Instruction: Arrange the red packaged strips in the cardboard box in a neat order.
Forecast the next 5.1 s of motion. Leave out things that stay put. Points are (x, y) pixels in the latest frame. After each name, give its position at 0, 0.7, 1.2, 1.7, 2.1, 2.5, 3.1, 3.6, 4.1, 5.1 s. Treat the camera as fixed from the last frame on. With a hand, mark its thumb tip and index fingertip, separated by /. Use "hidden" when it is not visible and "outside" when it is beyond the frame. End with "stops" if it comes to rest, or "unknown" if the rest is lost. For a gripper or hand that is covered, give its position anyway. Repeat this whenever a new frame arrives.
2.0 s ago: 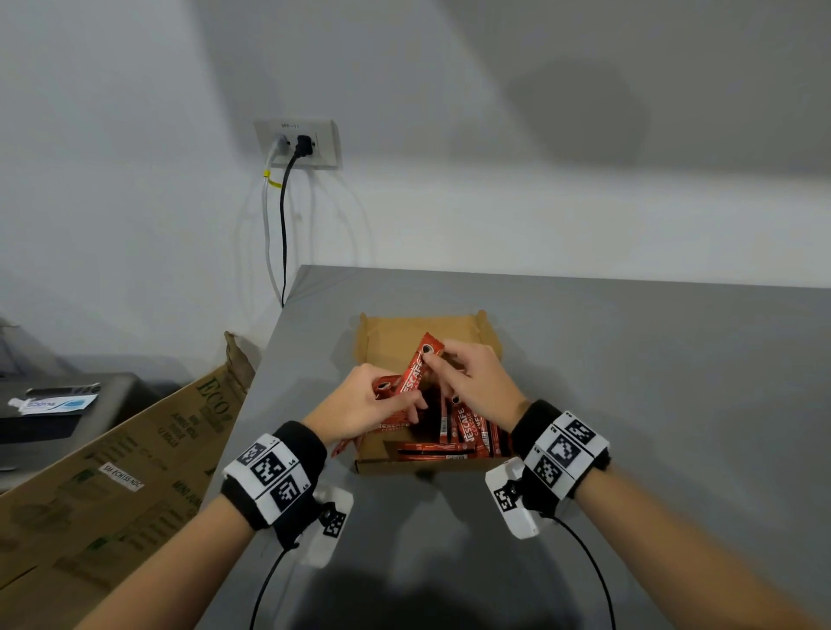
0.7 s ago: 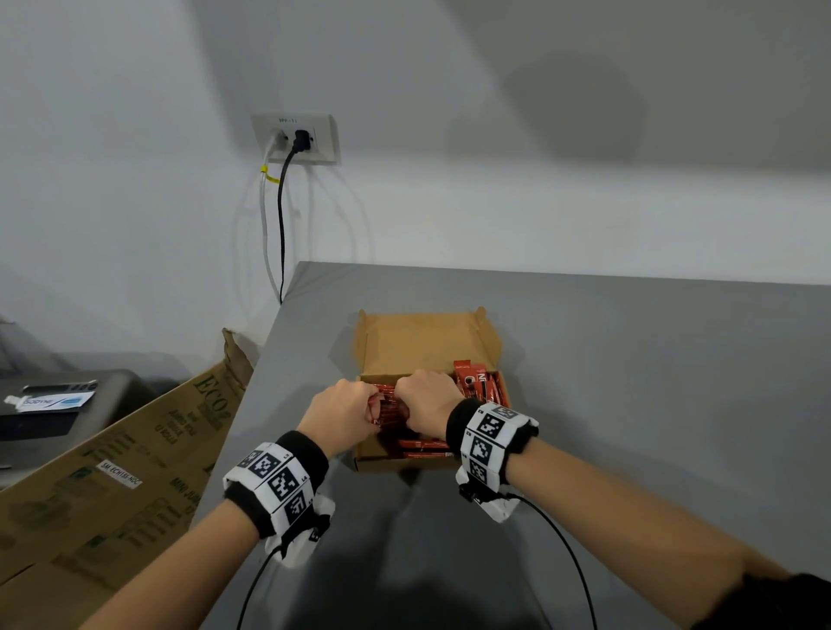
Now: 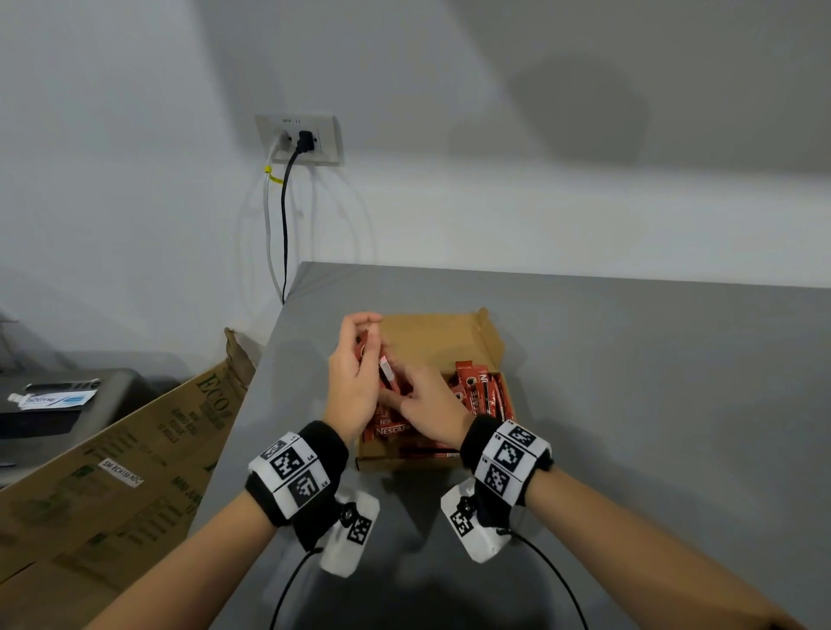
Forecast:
small bunch of red Nescafe sachets: (365, 351) (364, 344) (390, 371) (357, 360) (374, 398) (381, 407) (386, 407) (407, 387) (420, 370) (423, 353)
red Nescafe sachet: (388, 374) (438, 342) (422, 364) (385, 420) (395, 418) hidden hidden hidden hidden hidden
left hand: (377, 324)/(386, 317) (366, 341)/(384, 340) (406, 366)/(416, 390) (368, 366)/(366, 375) (385, 427)/(377, 408) (385, 410)/(381, 405) (389, 412)/(383, 399) (413, 409)/(422, 397) (384, 377)/(391, 360) (395, 368)/(400, 339)
right hand: (368, 385)/(362, 363) (439, 339)/(421, 345) (433, 368)/(439, 324) (404, 415)/(403, 410) (416, 413)/(412, 415) (418, 415)/(409, 414) (415, 421)/(415, 410) (425, 379)/(427, 399) (443, 371)/(439, 384) (460, 343)/(450, 347)

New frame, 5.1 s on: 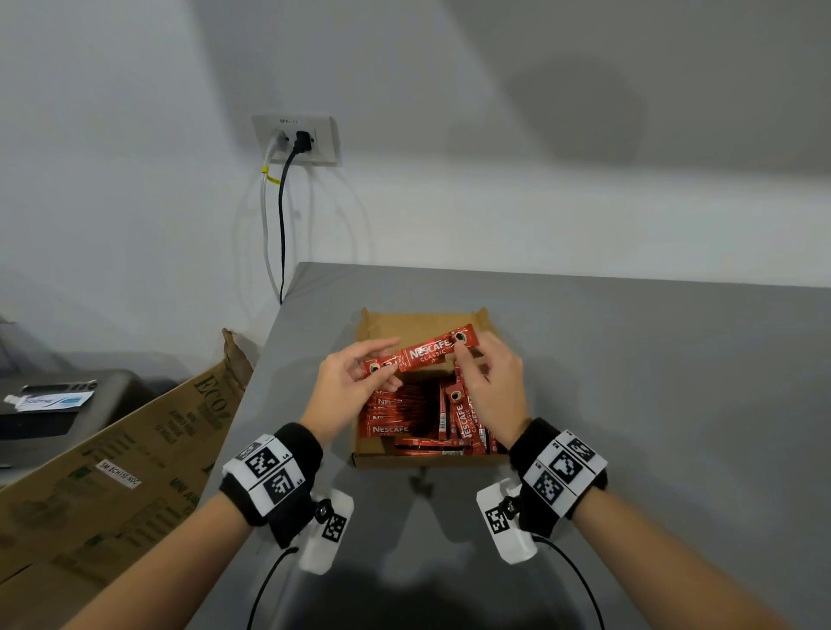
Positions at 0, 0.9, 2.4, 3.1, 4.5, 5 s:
small bunch of red Nescafe sachets: (421, 352) (410, 357) (387, 399) (394, 422) hidden hidden
red Nescafe sachet: hidden hidden (425, 443) (425, 443) (418, 438) (430, 387)
left hand: (392, 367)/(398, 338) (398, 361)/(387, 332) (387, 394)/(394, 390) (384, 425)/(392, 423) (389, 400)/(399, 401) (414, 384)/(425, 376)
right hand: (458, 342)/(447, 346) (432, 352)/(435, 354) (402, 408)/(399, 400) (412, 421)/(411, 414) (428, 438)/(433, 434) (453, 394)/(458, 372)

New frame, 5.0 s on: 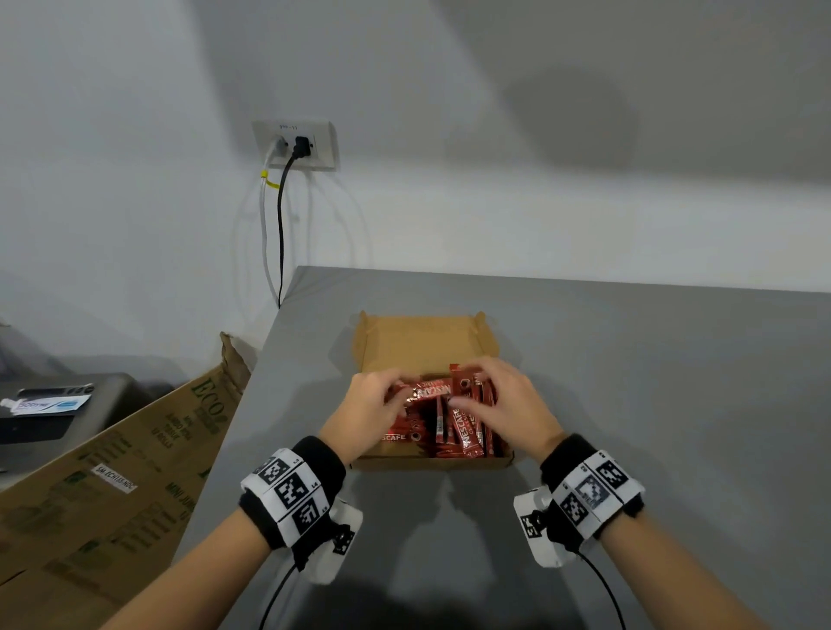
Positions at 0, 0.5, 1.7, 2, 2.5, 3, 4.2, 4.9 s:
red Nescafe sachet: (427, 390) (395, 390) (384, 413) (386, 428) (387, 437) (398, 427) hidden hidden
red Nescafe sachet: hidden hidden hidden hidden hidden hidden (395, 373) (387, 439)
left hand: (411, 387)/(422, 379) (377, 378)/(385, 377) (347, 394)/(366, 389) (391, 411)/(387, 408) (377, 434)/(377, 432) (372, 439)/(371, 445) (381, 370)/(392, 361) (381, 428)/(377, 428)
right hand: (450, 397)/(455, 375) (454, 398)/(466, 392) (395, 413)/(395, 409) (406, 425)/(403, 415) (395, 431)/(395, 426) (412, 426)/(408, 413) (422, 373)/(418, 355) (398, 433)/(398, 431)

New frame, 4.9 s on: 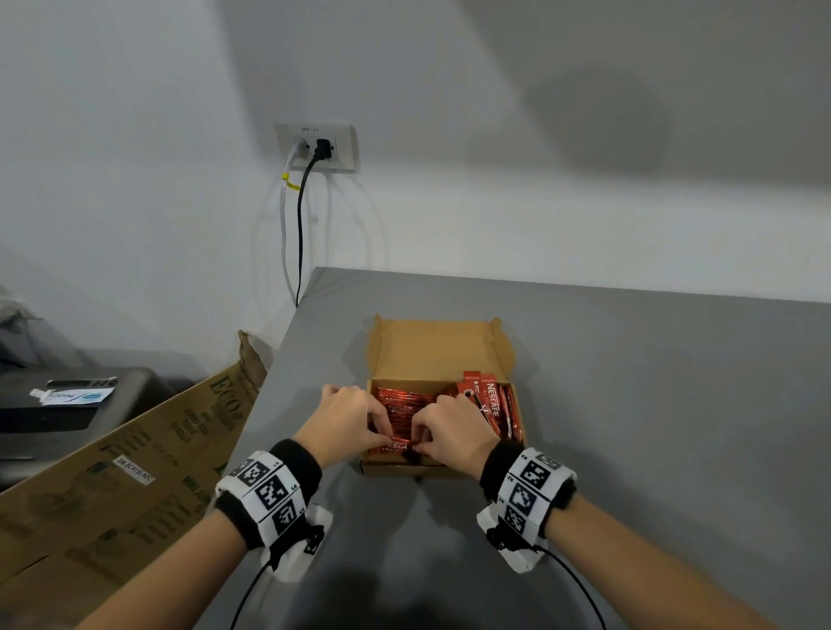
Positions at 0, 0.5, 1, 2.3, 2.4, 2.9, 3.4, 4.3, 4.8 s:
red Nescafe sachet: hidden hidden hidden (473, 398) (476, 400) (493, 373) (441, 395) (402, 453) (405, 452)
left hand: (394, 433)/(391, 433) (396, 439)/(388, 437) (393, 442)/(386, 431) (450, 407)/(460, 404) (451, 410)/(461, 407) (464, 382)/(470, 377) (433, 390)/(450, 378) (393, 453)/(399, 447) (397, 441)/(393, 443)
right hand: (412, 439)/(412, 436) (422, 441)/(419, 434) (423, 445)/(425, 431) (475, 406)/(490, 402) (478, 408)/(489, 405) (497, 367)/(493, 368) (464, 383)/(460, 361) (414, 450)/(409, 445) (422, 444)/(419, 441)

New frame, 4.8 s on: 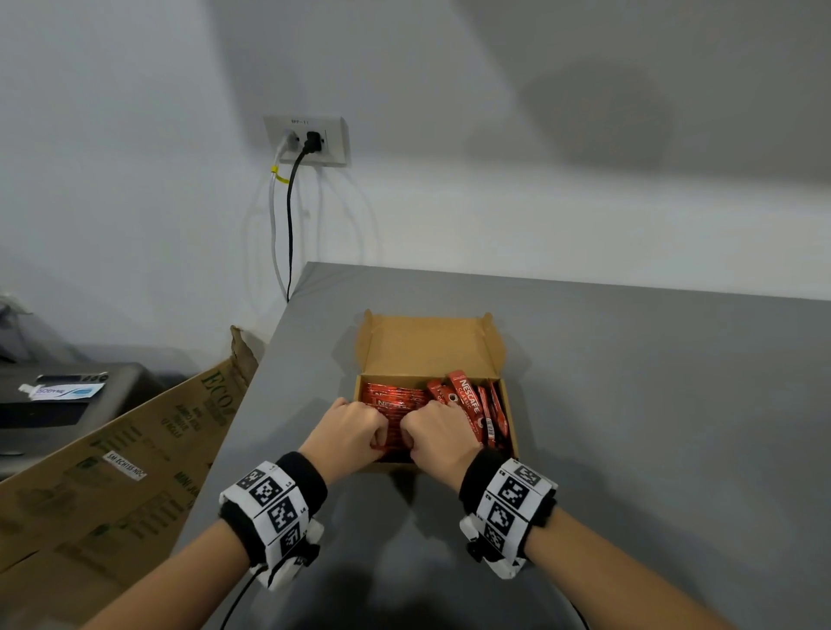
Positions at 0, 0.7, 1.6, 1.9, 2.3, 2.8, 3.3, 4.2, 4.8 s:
red Nescafe sachet: (467, 400) (473, 390) (409, 390) (397, 399) (406, 398) (394, 447) (402, 452) (400, 454) hidden
left hand: (386, 437)/(381, 439) (391, 399)/(406, 405) (386, 385)/(386, 364) (368, 389)/(371, 374) (408, 403)/(407, 393) (387, 446)/(391, 441) (399, 456)/(391, 449) (388, 456)/(382, 452) (393, 448)/(388, 445)
right hand: (411, 440)/(408, 437) (448, 416)/(468, 410) (432, 397)/(424, 372) (425, 406)/(416, 399) (403, 407)/(401, 390) (403, 439)/(406, 438) (417, 436)/(407, 441) (412, 443)/(418, 445) (434, 400)/(447, 390)

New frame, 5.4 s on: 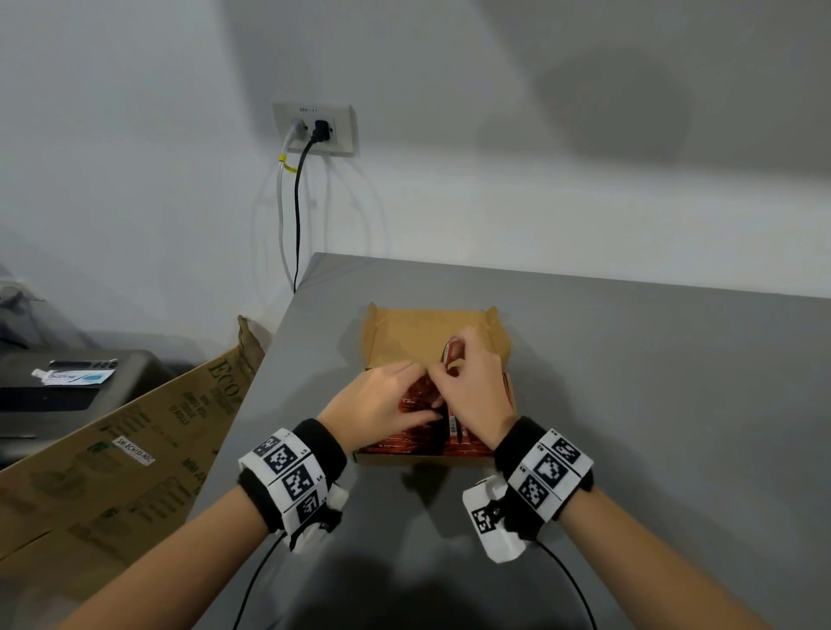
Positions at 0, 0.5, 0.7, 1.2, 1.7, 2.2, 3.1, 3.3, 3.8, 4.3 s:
red Nescafe sachet: (444, 364) (426, 375) (416, 370) (424, 376) (386, 434) (386, 441) hidden hidden hidden hidden
red Nescafe sachet: (471, 389) (471, 389) (471, 389) (471, 389) (471, 389) (471, 389) (417, 408) (400, 406) (404, 450) (402, 453)
left hand: (438, 410)/(431, 383) (404, 382)/(415, 371) (392, 377)/(400, 369) (405, 391)/(401, 388) (360, 402)/(381, 393) (379, 444)/(377, 442) (410, 386)/(415, 382) (387, 391)/(390, 390) (386, 443)/(384, 447) (384, 457)/(381, 454)
right hand: (436, 363)/(450, 359) (434, 371)/(433, 379) (440, 373)/(436, 369) (416, 380)/(420, 373) (393, 434)/(387, 424) (402, 439)/(393, 437) (404, 407)/(409, 406) (424, 413)/(416, 407) (434, 441)/(427, 450) (419, 450)/(421, 453)

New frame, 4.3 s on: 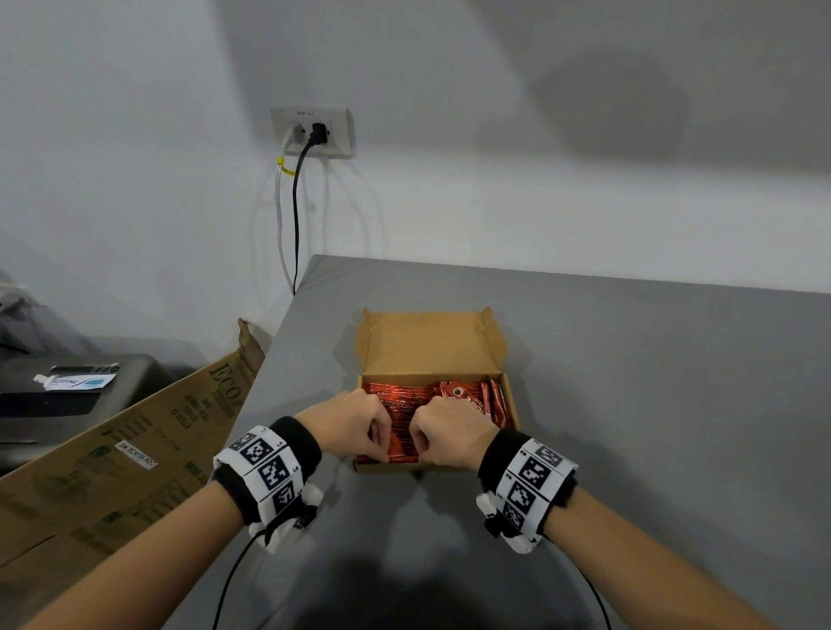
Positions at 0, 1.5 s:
red Nescafe sachet: (464, 395) (434, 381)
left hand: (385, 458)/(382, 454) (421, 374)/(418, 374)
right hand: (419, 450)/(422, 453) (438, 378)/(447, 387)

